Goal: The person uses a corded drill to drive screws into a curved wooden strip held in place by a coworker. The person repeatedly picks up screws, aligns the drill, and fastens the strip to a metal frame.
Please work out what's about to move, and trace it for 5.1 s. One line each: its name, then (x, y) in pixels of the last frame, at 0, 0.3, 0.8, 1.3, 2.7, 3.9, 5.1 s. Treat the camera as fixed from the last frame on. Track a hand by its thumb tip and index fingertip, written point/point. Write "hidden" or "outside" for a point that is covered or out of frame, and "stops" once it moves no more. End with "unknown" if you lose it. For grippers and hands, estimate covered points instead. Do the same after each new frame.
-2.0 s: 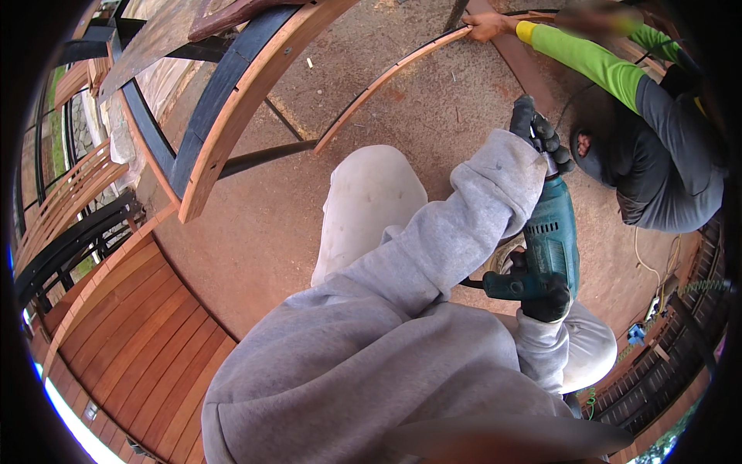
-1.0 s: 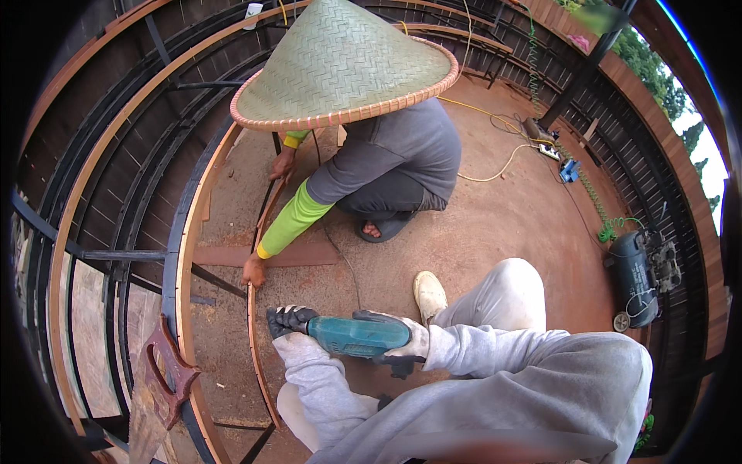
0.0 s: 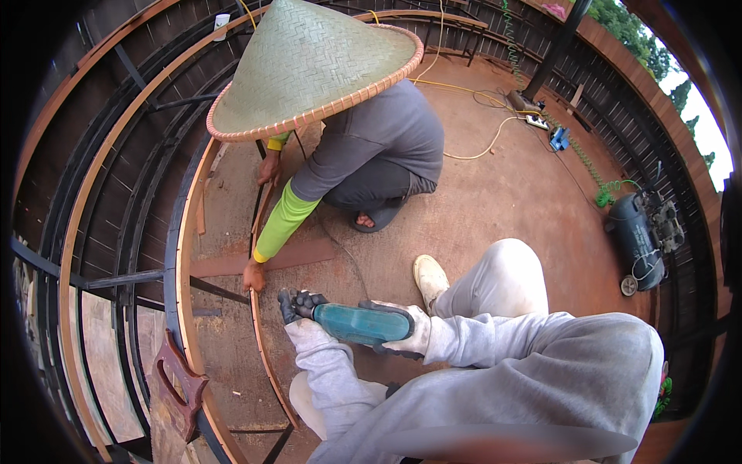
teal corded drill: (359, 324) (370, 321) (375, 323) (418, 290) (403, 302) (410, 297) (415, 293)
left hand: (278, 290)/(293, 299) (318, 287)/(328, 296) (329, 289)/(338, 292) (298, 311)/(291, 321) (279, 297)/(284, 283) (258, 341)/(276, 332) (387, 332)/(381, 327)
right hand: (385, 347)/(369, 303) (398, 347)/(375, 301) (403, 345)/(379, 301) (446, 307)/(431, 279) (440, 308)/(416, 279) (438, 314)/(421, 290) (441, 309)/(428, 295)

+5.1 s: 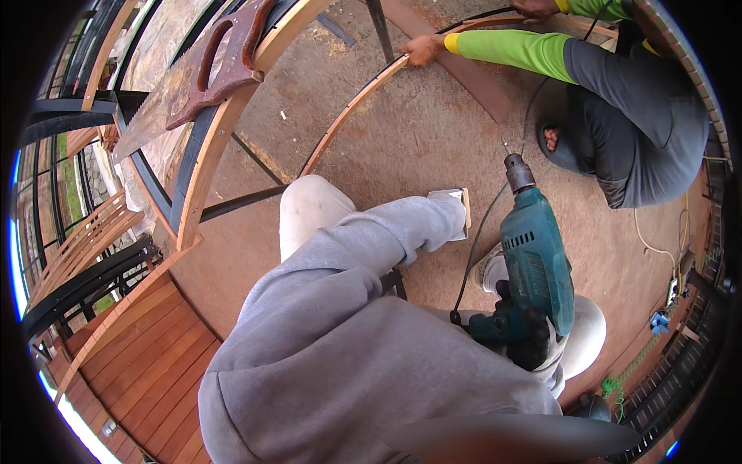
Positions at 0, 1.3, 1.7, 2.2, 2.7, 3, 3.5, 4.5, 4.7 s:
teal corded drill: (534, 261) (510, 279) (515, 266) (465, 175) (424, 160) (425, 158) (421, 155) (427, 154) (429, 155)
small metal screw: hidden (435, 149) (435, 128) (402, 90) (380, 94) (380, 91) (378, 91) hidden hidden
left hand: (451, 221)/(452, 211) (420, 151)/(433, 136) (394, 126)/(386, 90) (379, 107)/(360, 98) (369, 104)/(355, 103) (369, 105)/(356, 104) (370, 107)/(356, 107) (381, 115)/(368, 113) (381, 115)/(369, 113)
right hand: (533, 308)/(533, 271) (514, 339)/(527, 265) (524, 328)/(526, 252) (491, 192)/(471, 173) (446, 170)/(427, 159) (448, 169)/(427, 156) (444, 165)/(422, 155) (442, 164)/(431, 159) (444, 164)/(436, 159)

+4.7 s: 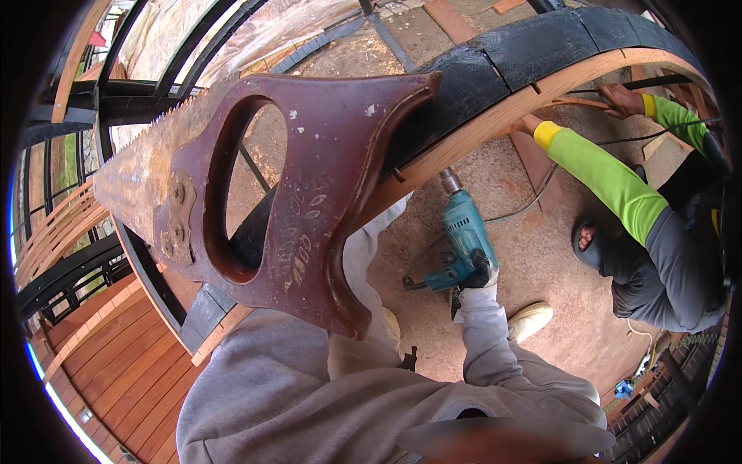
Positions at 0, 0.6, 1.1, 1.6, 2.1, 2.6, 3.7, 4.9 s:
teal corded drill: (465, 232) (469, 232) (470, 229) (463, 224) (481, 237) (487, 239) (503, 232) (515, 204)
left hand: (421, 168)/(407, 159) (420, 168)/(406, 162) (419, 168)/(405, 163) (420, 164)/(407, 152) (422, 160)/(414, 144) (423, 136)/(419, 145) (427, 153)/(410, 134) (464, 295)/(463, 285)
right hand: (480, 253)/(469, 234) (479, 252)/(475, 229) (477, 250)/(475, 228) (465, 247)/(469, 229) (490, 262)/(484, 242) (501, 255)/(492, 244) (524, 228)/(512, 222) (515, 225)/(530, 189)

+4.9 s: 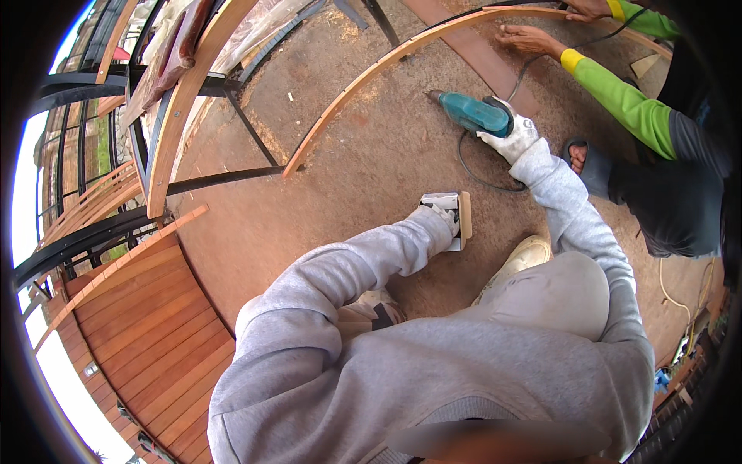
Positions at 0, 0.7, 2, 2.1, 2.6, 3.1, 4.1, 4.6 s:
teal corded drill: (475, 115) (489, 123) (510, 165) (509, 165) (477, 172) (477, 179) (480, 174) (488, 160)
small metal screw: hidden (408, 125) (400, 98) (401, 98) (404, 100) (399, 109) (401, 103) (424, 89)
left hand: (449, 233)/(451, 226) (414, 123)/(418, 122) (405, 94)/(417, 92) (404, 95)/(418, 93) (393, 97)/(405, 98) (396, 101)/(403, 109) (394, 94)/(402, 95) (411, 77)/(424, 77)
right hand: (480, 136)/(490, 99) (496, 133)/(499, 119) (528, 182)/(520, 156) (524, 186)/(520, 157) (491, 211)/(501, 156) (488, 215)/(495, 162) (493, 213)/(502, 159) (495, 200)/(512, 151)

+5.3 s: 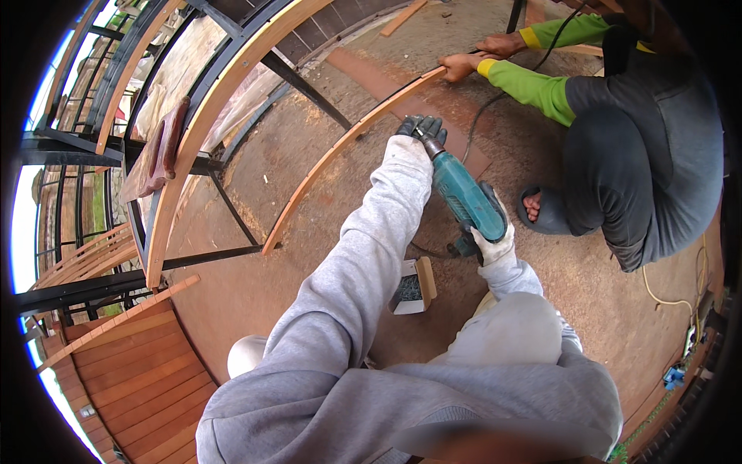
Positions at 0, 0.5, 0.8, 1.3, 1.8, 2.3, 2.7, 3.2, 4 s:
teal corded drill: (464, 195) (470, 186) (470, 181) (466, 162) (466, 157) (460, 154) stops
small metal screw: (415, 126) (414, 115) (415, 107) (415, 98) (416, 94) (413, 92) (415, 96) (415, 96) hidden
left hand: (406, 118)/(417, 115) (411, 114)/(419, 113) (410, 116)/(421, 112) (393, 117)/(376, 100) (398, 116)/(384, 117) (403, 119)/(389, 119) stops
right hand: (469, 228)/(485, 187) (479, 212)/(487, 180) (481, 203)/(483, 175) (477, 174)/(476, 158) (475, 170)/(476, 157) (470, 167)/(467, 160) (473, 168)/(468, 161) (470, 167)/(469, 158) (470, 173)/(460, 163)

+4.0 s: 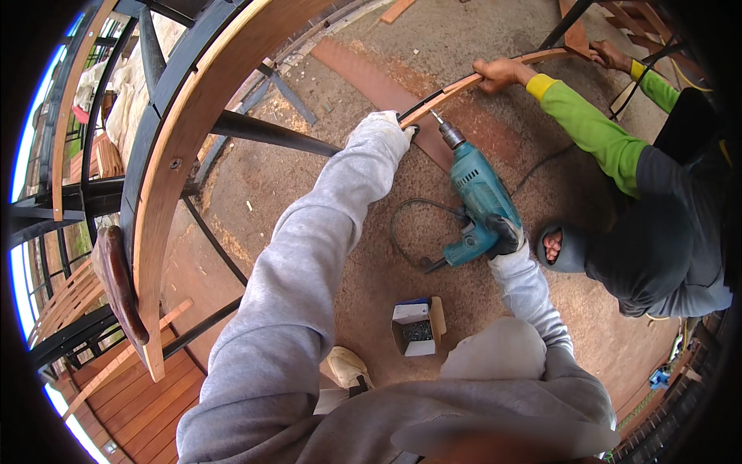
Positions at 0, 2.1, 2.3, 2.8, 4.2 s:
teal corded drill: (480, 194) (497, 197) (482, 202) (500, 190) (489, 198)
right hand: (495, 218)/(481, 195) (516, 211)/(501, 199) (497, 219)/(485, 203) (521, 204)/(504, 193) (508, 216)/(492, 202)

